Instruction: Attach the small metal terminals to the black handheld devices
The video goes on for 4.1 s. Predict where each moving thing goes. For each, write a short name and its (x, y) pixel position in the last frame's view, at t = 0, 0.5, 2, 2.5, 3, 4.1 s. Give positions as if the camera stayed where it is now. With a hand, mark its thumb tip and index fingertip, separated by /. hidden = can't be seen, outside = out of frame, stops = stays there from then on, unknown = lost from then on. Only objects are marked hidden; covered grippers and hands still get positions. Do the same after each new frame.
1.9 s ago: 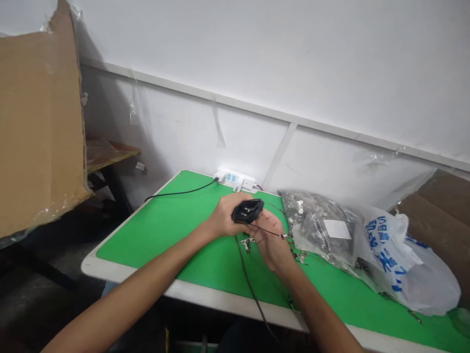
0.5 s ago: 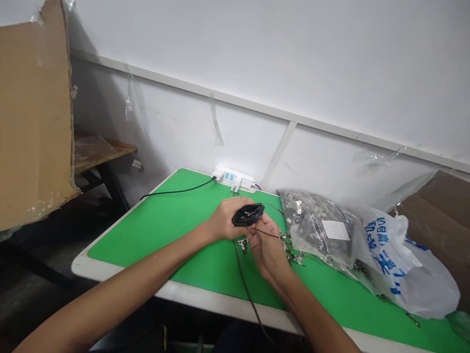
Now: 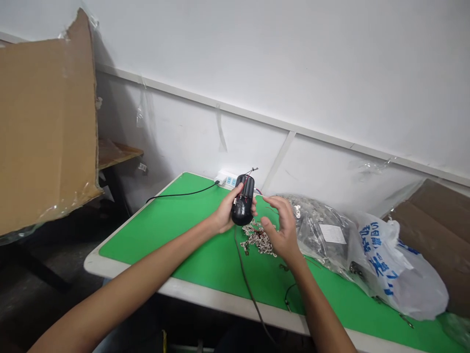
black mouse-shaped handheld device: (243, 200) (246, 209) (264, 231) (249, 196) (256, 202) (258, 207)
thin wire with metal terminal: (252, 170) (267, 186) (270, 267) hidden hidden hidden
left hand: (244, 183)/(255, 202) (252, 193)/(256, 207) (260, 231)/(275, 225) (252, 207)/(251, 191) (260, 216)/(259, 193) (255, 215)/(261, 193)
right hand: (262, 217)/(262, 199) (256, 228)/(249, 210) (289, 200)/(260, 201) (287, 197)/(265, 201) (268, 204)/(252, 202) (277, 200)/(261, 200)

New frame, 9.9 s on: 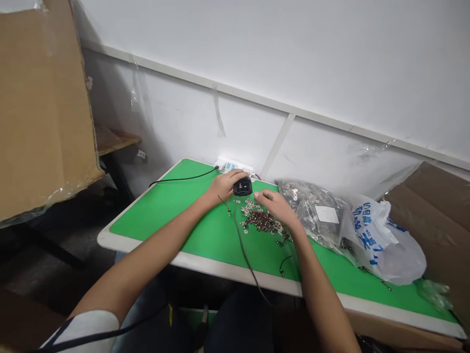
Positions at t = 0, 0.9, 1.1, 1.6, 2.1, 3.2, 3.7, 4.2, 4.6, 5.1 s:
black mouse-shaped handheld device: (242, 186) (244, 190) (247, 187) (252, 187) (250, 208) (242, 211) (242, 211) (243, 214) stops
left hand: (239, 185)/(249, 175) (238, 184)/(251, 176) (235, 183)/(252, 175) (243, 191)/(251, 177) (259, 193)/(259, 186) (252, 191)/(250, 195) (252, 192)/(249, 196) (251, 194)/(247, 198) stops

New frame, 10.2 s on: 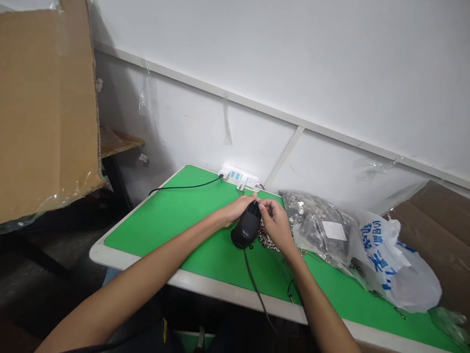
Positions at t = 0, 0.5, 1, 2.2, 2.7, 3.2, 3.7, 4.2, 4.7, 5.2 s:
black mouse-shaped handheld device: (247, 225) (246, 227) (247, 224) (250, 224) (268, 201) (266, 198) (267, 199) (267, 198) (250, 178) (255, 188)
left hand: (261, 193)/(262, 205) (264, 199)/(261, 209) (261, 204)/(257, 208) (261, 201)/(264, 203) (256, 189)/(261, 192) (260, 195)/(262, 197) (263, 198)/(265, 198) (259, 198)/(264, 195) (254, 187)/(249, 175) (251, 184)/(249, 182)
right hand: (261, 204)/(260, 206) (260, 207)/(260, 210) (261, 214)/(257, 207) (265, 210)/(258, 205) (268, 203)/(278, 193) (258, 212)/(257, 207) (258, 213)/(251, 215) (257, 214)/(248, 215) (267, 206)/(265, 197) (260, 207)/(259, 203)

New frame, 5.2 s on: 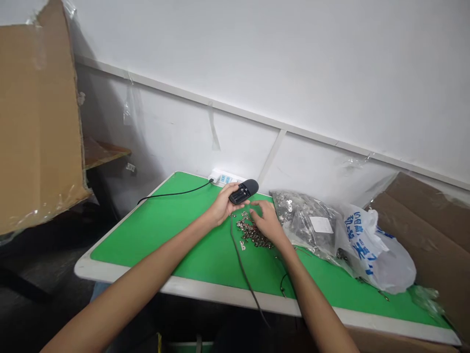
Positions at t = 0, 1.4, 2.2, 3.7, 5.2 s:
black mouse-shaped handheld device: (244, 191) (233, 186) (238, 188) (251, 198) (255, 201)
small metal terminal: hidden (260, 217) (266, 197) (263, 197) (258, 198)
left hand: (239, 187)/(238, 186) (232, 178)/(229, 181) (246, 191)/(238, 185) (260, 207)/(251, 197) (252, 197)/(256, 206)
right hand: (250, 209)/(249, 205) (259, 217)/(260, 219) (265, 199)/(266, 195) (266, 195)/(266, 195) (260, 200)/(260, 199)

